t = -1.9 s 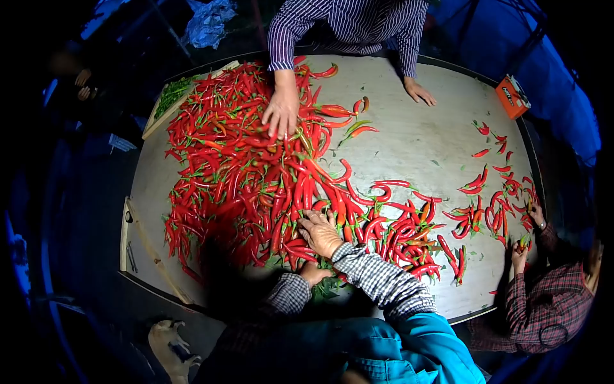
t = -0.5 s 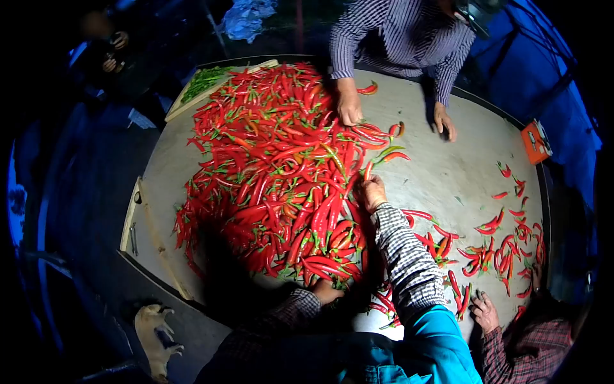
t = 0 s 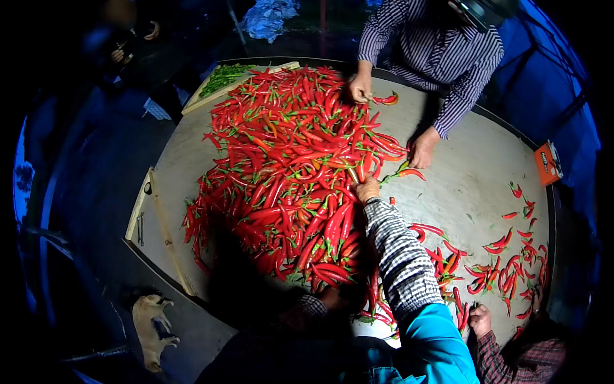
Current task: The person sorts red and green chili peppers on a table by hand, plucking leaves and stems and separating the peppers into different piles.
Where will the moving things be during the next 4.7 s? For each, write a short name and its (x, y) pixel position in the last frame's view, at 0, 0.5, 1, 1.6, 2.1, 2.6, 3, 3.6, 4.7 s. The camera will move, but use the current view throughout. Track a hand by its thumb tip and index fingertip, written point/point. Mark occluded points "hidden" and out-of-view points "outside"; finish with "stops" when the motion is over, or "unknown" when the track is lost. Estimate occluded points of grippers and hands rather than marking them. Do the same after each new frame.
yellow-green chili pepper: (351, 175) (369, 200) (391, 251) (404, 262) (387, 269) (386, 247) (354, 192) hidden (389, 200)
small orange chili pepper: hidden hidden hidden hidden hidden hidden hidden (307, 167) (361, 195)
right hand: (351, 183)/(357, 176) (374, 210)/(368, 205) (388, 264)/(394, 249) (395, 272)/(404, 261) (370, 271)/(372, 279) (365, 249)/(367, 250) (336, 196)/(335, 188) (319, 172)/(321, 170) (372, 201)/(371, 194)

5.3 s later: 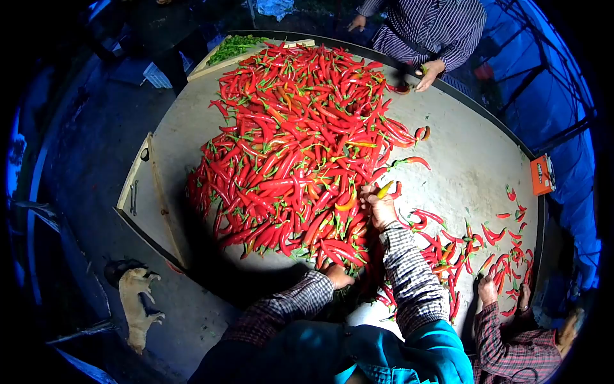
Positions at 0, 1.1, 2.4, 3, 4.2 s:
yellow-green chili pepper: (384, 191) (336, 270) (390, 295) (422, 260) (420, 276)
right hand: (366, 198)/(362, 190) (337, 267)/(331, 255) (388, 297)/(390, 284) (420, 268)/(427, 260) (421, 269)/(423, 264)

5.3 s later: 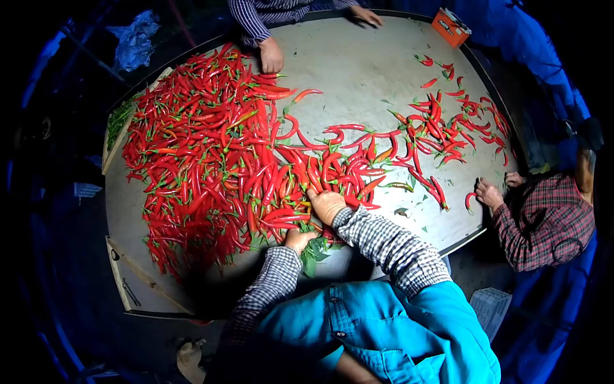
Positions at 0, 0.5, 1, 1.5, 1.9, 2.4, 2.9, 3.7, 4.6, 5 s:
yellow-green chili pepper: hidden (339, 190) (353, 197) (356, 198) (369, 199) (434, 214) (386, 214) (450, 219) (446, 279) hidden
small orange chili pepper: hidden hidden hidden hidden hidden hidden hidden (442, 219) (436, 284) hidden
long orange-red chili pepper: (315, 181) (324, 193) (343, 199) (342, 203) (324, 204) stops
right hand: (316, 201)/(313, 193) (331, 198)/(326, 183) (351, 202)/(343, 190) (350, 206)/(347, 187) (351, 207)/(356, 193) (424, 223)/(429, 205) (381, 228)/(375, 204) (435, 224)/(441, 210) (442, 278)/(446, 274) (439, 246)/(442, 245)

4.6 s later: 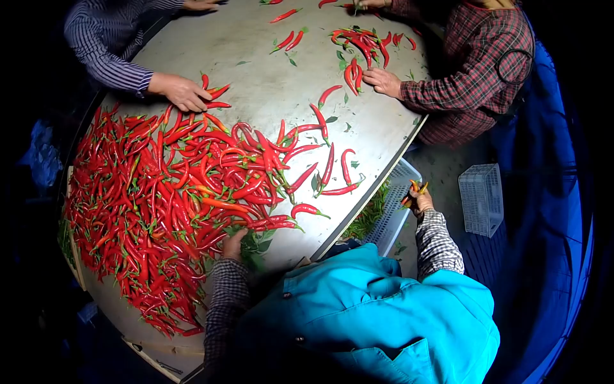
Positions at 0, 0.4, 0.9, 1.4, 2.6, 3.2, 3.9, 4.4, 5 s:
bunch of green leaves: (253, 248) (253, 249) (254, 249) (254, 249) (254, 244) (260, 242) (253, 247) (267, 246) (271, 243)
curved red chili pepper: (345, 165) (345, 165) (322, 163) (335, 116) (267, 116) hidden hidden hidden hidden
slender red chili pepper: (328, 166) (328, 166) (326, 174) (319, 117) hidden hidden hidden hidden hidden
handful of red chili peppers: hidden hidden hidden hidden (249, 173) (222, 180) (200, 197) (168, 219) (145, 224)
left hand: (245, 230)/(242, 227) (246, 229)/(243, 226) (246, 230)/(242, 224) (246, 231)/(241, 222) (245, 230)/(238, 220) (245, 229)/(237, 227) (236, 217)/(229, 209) (250, 228)/(245, 222) (255, 227)/(248, 223)
right hand: (410, 191)/(413, 184) (375, 165)/(378, 162) (335, 164)/(326, 156) (330, 131)/(333, 123) (262, 137)/(271, 121) (210, 188)/(211, 171) (182, 198)/(183, 181) (139, 210)/(139, 211) (119, 206)/(117, 205)

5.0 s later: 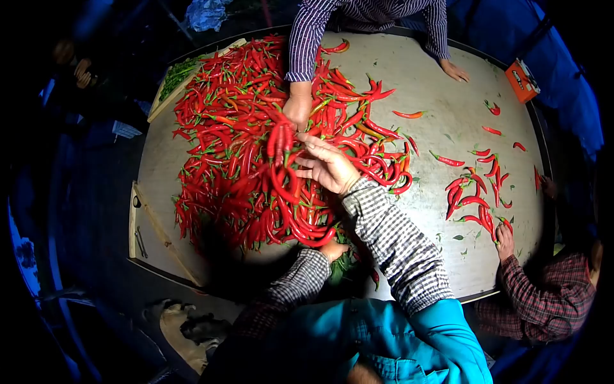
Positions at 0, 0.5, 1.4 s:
handful of red chili peppers: (281, 158) (279, 172) (279, 172)
right hand: (312, 146)/(301, 136) (481, 204)/(474, 202) (303, 177)/(305, 169)

